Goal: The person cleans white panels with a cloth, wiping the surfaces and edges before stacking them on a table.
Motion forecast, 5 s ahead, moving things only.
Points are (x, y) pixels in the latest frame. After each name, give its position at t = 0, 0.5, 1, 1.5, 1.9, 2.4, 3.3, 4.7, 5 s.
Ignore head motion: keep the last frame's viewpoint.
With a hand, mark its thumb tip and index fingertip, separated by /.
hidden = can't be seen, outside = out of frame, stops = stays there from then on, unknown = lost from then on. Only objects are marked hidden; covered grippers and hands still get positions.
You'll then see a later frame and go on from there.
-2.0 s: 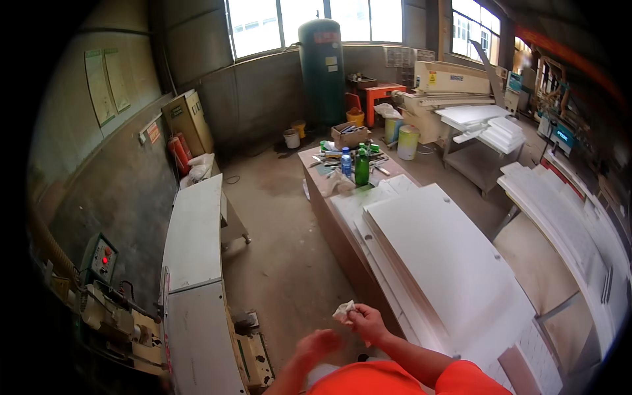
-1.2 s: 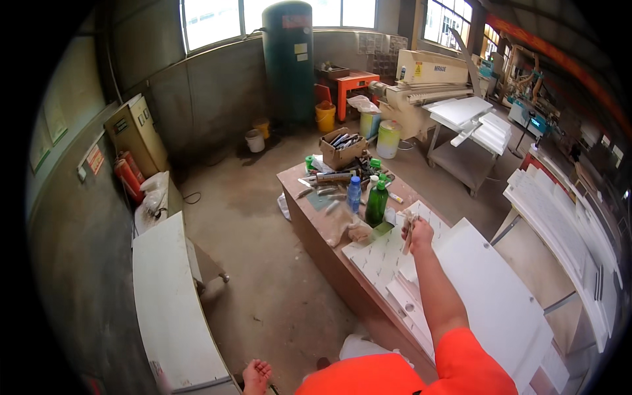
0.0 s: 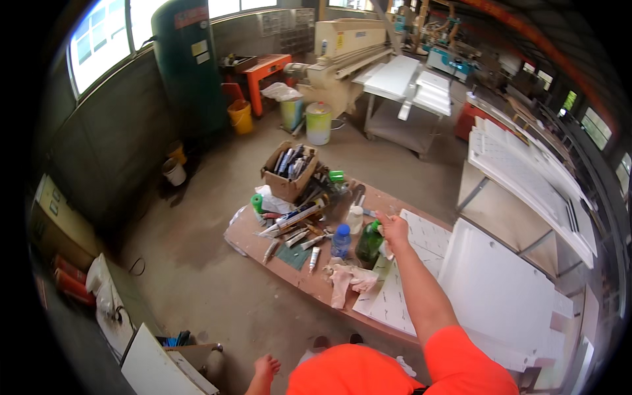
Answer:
off-white cleaning cloth: (385, 243) (420, 256) (459, 292) (471, 237) (471, 241) (505, 249) (478, 260) (491, 333) (521, 338)
left hand: (268, 356)/(271, 359) (275, 344)/(277, 347) (349, 318)/(351, 320) (447, 332)/(453, 318) (446, 332)/(451, 318) (445, 333)/(450, 319) (425, 314)/(426, 311) (464, 291)/(465, 276) (461, 291)/(462, 273)
right hand: (377, 212)/(381, 224) (429, 238)/(420, 241) (448, 310)/(462, 292) (454, 249)/(470, 233) (450, 253)/(467, 235) (490, 254)/(507, 250) (455, 282)/(471, 266) (481, 341)/(501, 332) (504, 345)/(522, 339)

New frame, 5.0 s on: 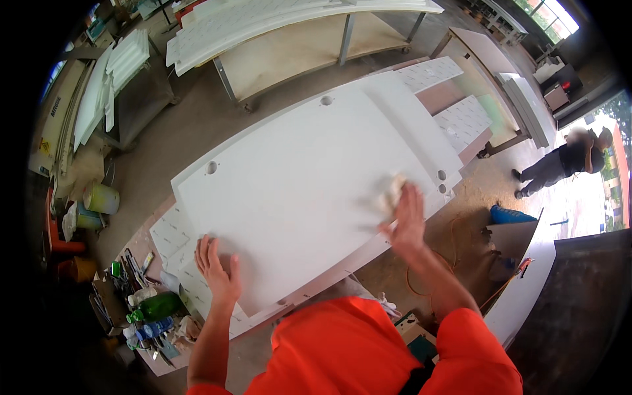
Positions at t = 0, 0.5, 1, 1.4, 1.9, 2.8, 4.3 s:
off-white cleaning cloth: (396, 194) (323, 260) (258, 247) (406, 177) (440, 183) (401, 163) (302, 124)
left hand: (235, 256)/(216, 239) (238, 256)/(221, 237) (225, 258)/(219, 241) (222, 258)/(217, 244) (220, 258)/(214, 243) (220, 259)/(214, 244) (228, 266)/(220, 250)
right hand: (377, 225)/(399, 192) (322, 290)/(336, 248) (261, 276)/(255, 242) (373, 205)/(398, 176) (383, 196)/(421, 180) (362, 182)/(388, 158) (284, 144)/(292, 115)

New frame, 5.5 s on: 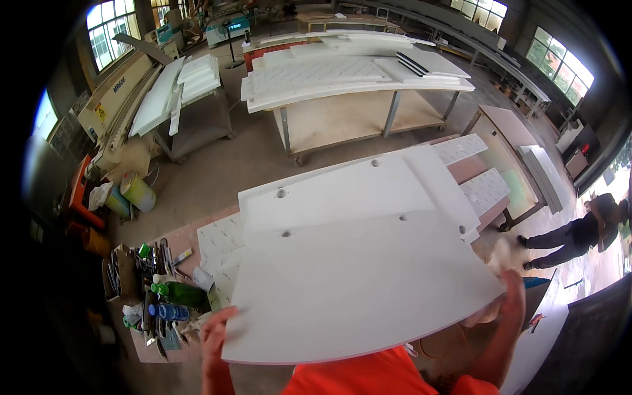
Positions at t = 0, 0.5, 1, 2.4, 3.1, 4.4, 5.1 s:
off-white cleaning cloth: (497, 276) (467, 163) (413, 165) (262, 197) (382, 281) (480, 253) (554, 256)
white panel with hinge holes: (360, 291) (349, 182) (351, 244) (333, 251) (348, 252) (404, 239) (533, 197)
left hand: (221, 320)/(231, 305) (215, 185)/(225, 201) (239, 246)/(242, 259) (259, 316)/(281, 318) (264, 306)/(275, 305) (261, 274)/(257, 284) (482, 162)/(479, 171)
right hand: (503, 268)/(498, 266) (463, 138)/(461, 146) (432, 148)/(424, 151) (257, 223)/(256, 211) (372, 307)/(377, 287) (480, 252)/(474, 261) (553, 253)/(551, 254)

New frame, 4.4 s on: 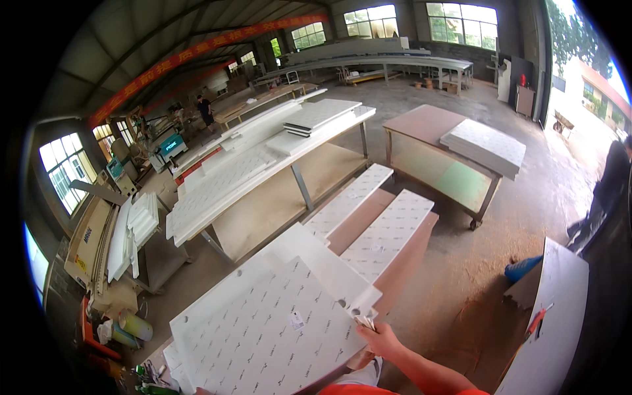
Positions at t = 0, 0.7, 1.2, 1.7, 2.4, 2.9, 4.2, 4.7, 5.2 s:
off-white cleaning cloth: (364, 324) (518, 247) (532, 221) (520, 186) (498, 187) (461, 197) outside outside (160, 382)
white panel with hinge holes: (272, 336) (450, 198) (488, 172) (488, 145) (488, 140) (488, 140) hidden hidden hidden
left hand: (195, 377)/(200, 384) (365, 204)/(366, 215) (429, 162)/(428, 170) (449, 134)/(444, 137) (489, 184)/(482, 187) (458, 208)/(455, 206) outside outside outside
right hand: (360, 325)/(360, 334) (515, 243)/(512, 247) (531, 216)/(529, 217) (522, 179)/(521, 181) (496, 188)/(496, 191) (468, 190)/(463, 189) outside outside (155, 377)/(155, 379)

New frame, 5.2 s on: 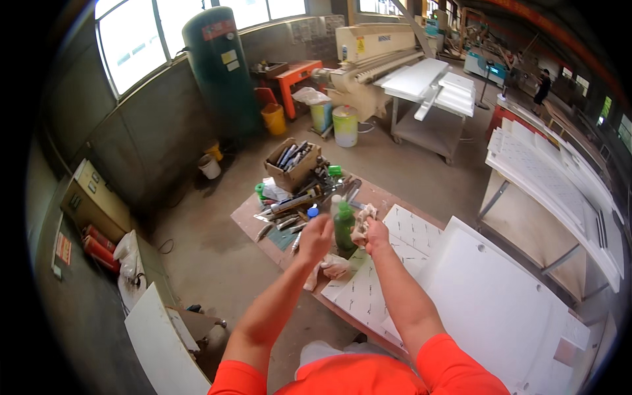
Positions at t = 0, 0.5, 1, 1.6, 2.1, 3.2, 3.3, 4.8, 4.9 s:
off-white cleaning cloth: (363, 224) (362, 220) (372, 230) (444, 272) (461, 235) (477, 344) (482, 349) (523, 366) (520, 365)
left hand: (332, 223)/(332, 220) (349, 205)/(350, 212) (349, 206)/(350, 213) (361, 292)/(364, 285) (403, 335)/(416, 318) (373, 287)/(377, 280) (374, 286)/(378, 280) (425, 297)/(430, 276) (425, 297)/(429, 276)
right hand: (368, 216)/(362, 215) (368, 215)/(365, 215) (374, 224)/(370, 220) (431, 281)/(450, 266) (437, 247)/(458, 233) (446, 350)/(475, 341) (452, 352)/(481, 345) (510, 364)/(525, 364) (509, 364)/(524, 364)

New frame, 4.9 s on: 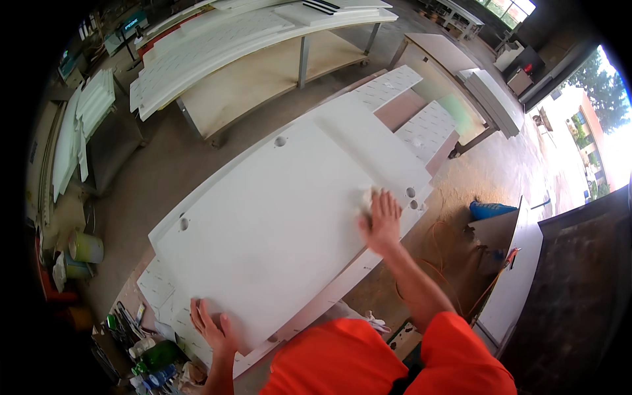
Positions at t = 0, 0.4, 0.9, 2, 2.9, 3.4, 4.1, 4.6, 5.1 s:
off-white cleaning cloth: (371, 200) (371, 215) (306, 296) (200, 249) (305, 125) (306, 125) (374, 199) (382, 178) (391, 153)
white panel with hinge holes: (279, 231) (279, 231) (279, 231) (279, 231) (279, 231) (279, 231) (275, 254) (286, 313) (236, 188)
left hand: (223, 316)/(201, 302) (220, 316)/(199, 302) (219, 319)/(199, 303) (233, 315)/(208, 304) (236, 315)/(210, 304) (235, 317)/(209, 306) (221, 325)/(197, 318) (183, 386)/(181, 367) (104, 238)/(124, 252)
right hand: (360, 217)/(375, 193) (342, 241)/(366, 208) (302, 331)/(294, 298) (199, 284)/(188, 244) (291, 126)/(312, 109) (294, 133)/(314, 112) (371, 216)/(375, 201) (434, 253)/(427, 235) (397, 119)/(386, 122)

